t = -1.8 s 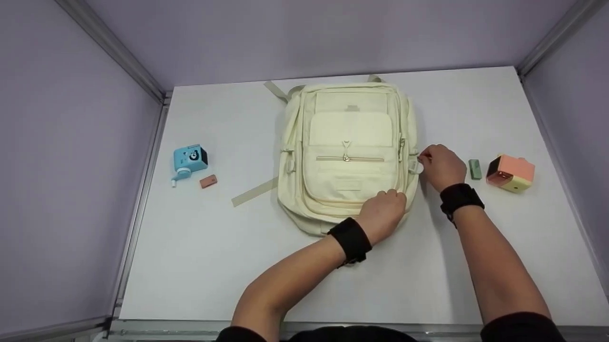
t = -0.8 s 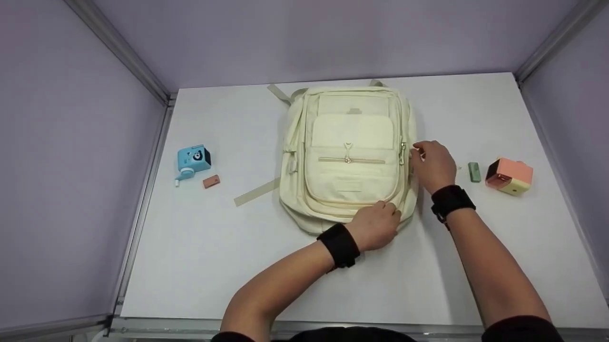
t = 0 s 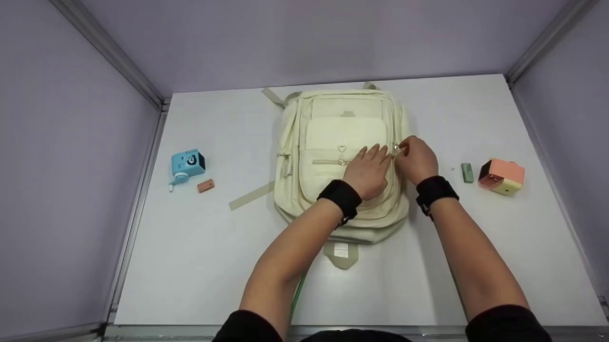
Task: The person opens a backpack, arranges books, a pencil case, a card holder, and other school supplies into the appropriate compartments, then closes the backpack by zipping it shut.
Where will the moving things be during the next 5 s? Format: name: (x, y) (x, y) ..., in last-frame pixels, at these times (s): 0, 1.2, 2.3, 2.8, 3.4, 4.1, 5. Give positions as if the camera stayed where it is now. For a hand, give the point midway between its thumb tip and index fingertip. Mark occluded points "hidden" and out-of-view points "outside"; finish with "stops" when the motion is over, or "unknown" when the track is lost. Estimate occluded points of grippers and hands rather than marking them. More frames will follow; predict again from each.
left hand: (387, 165) (385, 166) (370, 192) unknown
right hand: (399, 149) (403, 160) (404, 170) (405, 180) (404, 198) (403, 194) (400, 211)

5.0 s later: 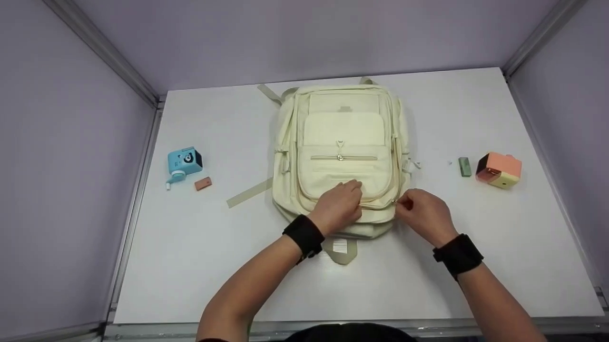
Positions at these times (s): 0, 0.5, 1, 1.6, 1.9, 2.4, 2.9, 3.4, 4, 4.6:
left hand: (355, 201) (353, 209) (347, 206) (351, 202) (355, 203) (329, 207) (331, 204) (330, 205) (311, 200) (315, 199)
right hand: (399, 206) (396, 209) (392, 211) (372, 209) (375, 204) (377, 207) (362, 210) (337, 210) (337, 208) (326, 207)

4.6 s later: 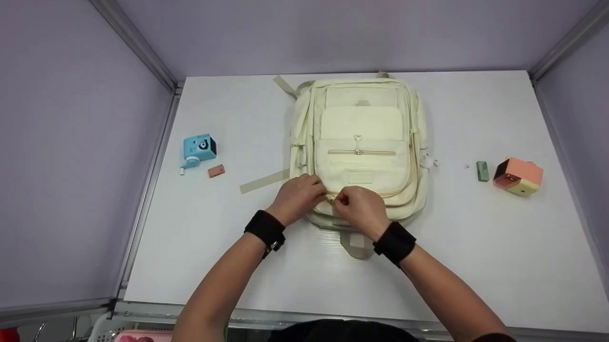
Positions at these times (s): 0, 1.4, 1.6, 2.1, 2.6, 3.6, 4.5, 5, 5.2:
left hand: (327, 194) (315, 202) (311, 199) (307, 187) (304, 179) (304, 173) (305, 139) (303, 142) (320, 173)
right hand: (338, 202) (335, 202) (336, 201) (336, 200) (335, 200) (322, 188) stops

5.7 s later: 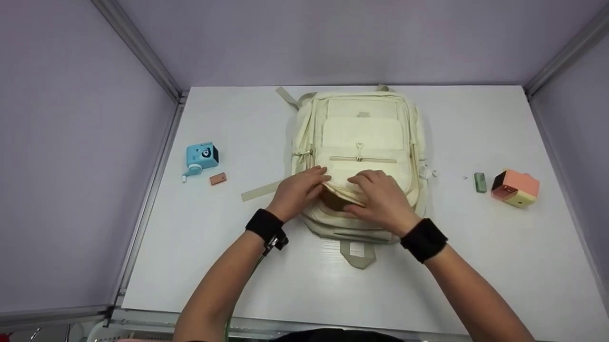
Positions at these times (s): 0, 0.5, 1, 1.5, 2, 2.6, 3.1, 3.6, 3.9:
pink and yellow pencil sharpener: (516, 188) (516, 188) (516, 188) (516, 188) (516, 183) (515, 176) (431, 179) (359, 180) (354, 176)
left hand: (328, 181) (333, 161) (348, 150) (347, 149) (348, 150) (346, 148) (347, 140) stops
right hand: (347, 193) (391, 166) (395, 149) (476, 151) (520, 177) (517, 172) (433, 174) (361, 178) (357, 173)

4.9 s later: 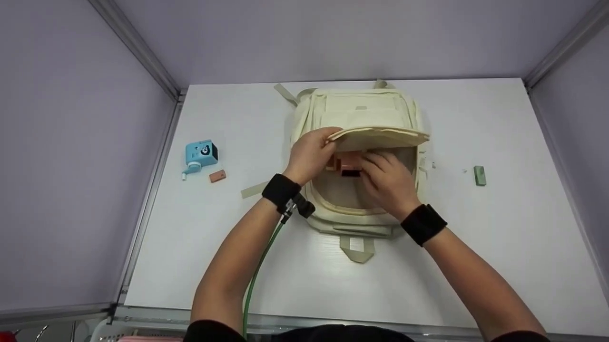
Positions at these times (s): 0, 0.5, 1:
right hand: (360, 163) (402, 133) (395, 135)

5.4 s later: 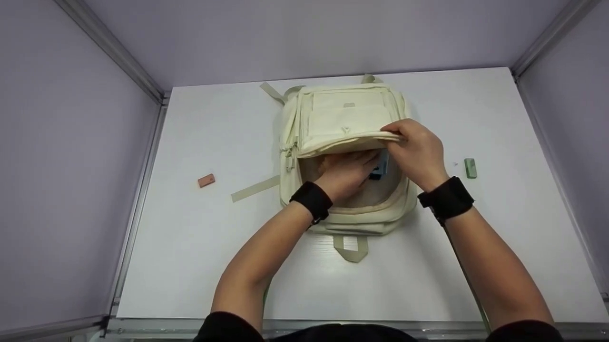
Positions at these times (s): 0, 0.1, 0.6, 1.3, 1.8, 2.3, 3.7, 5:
left hand: (376, 165) (377, 167) (371, 171) (350, 199) (345, 208) (339, 206) (297, 148) (296, 171)
right hand: (383, 134) (383, 134) (387, 145) (383, 193) (375, 207) (362, 200) (305, 186) (306, 186)

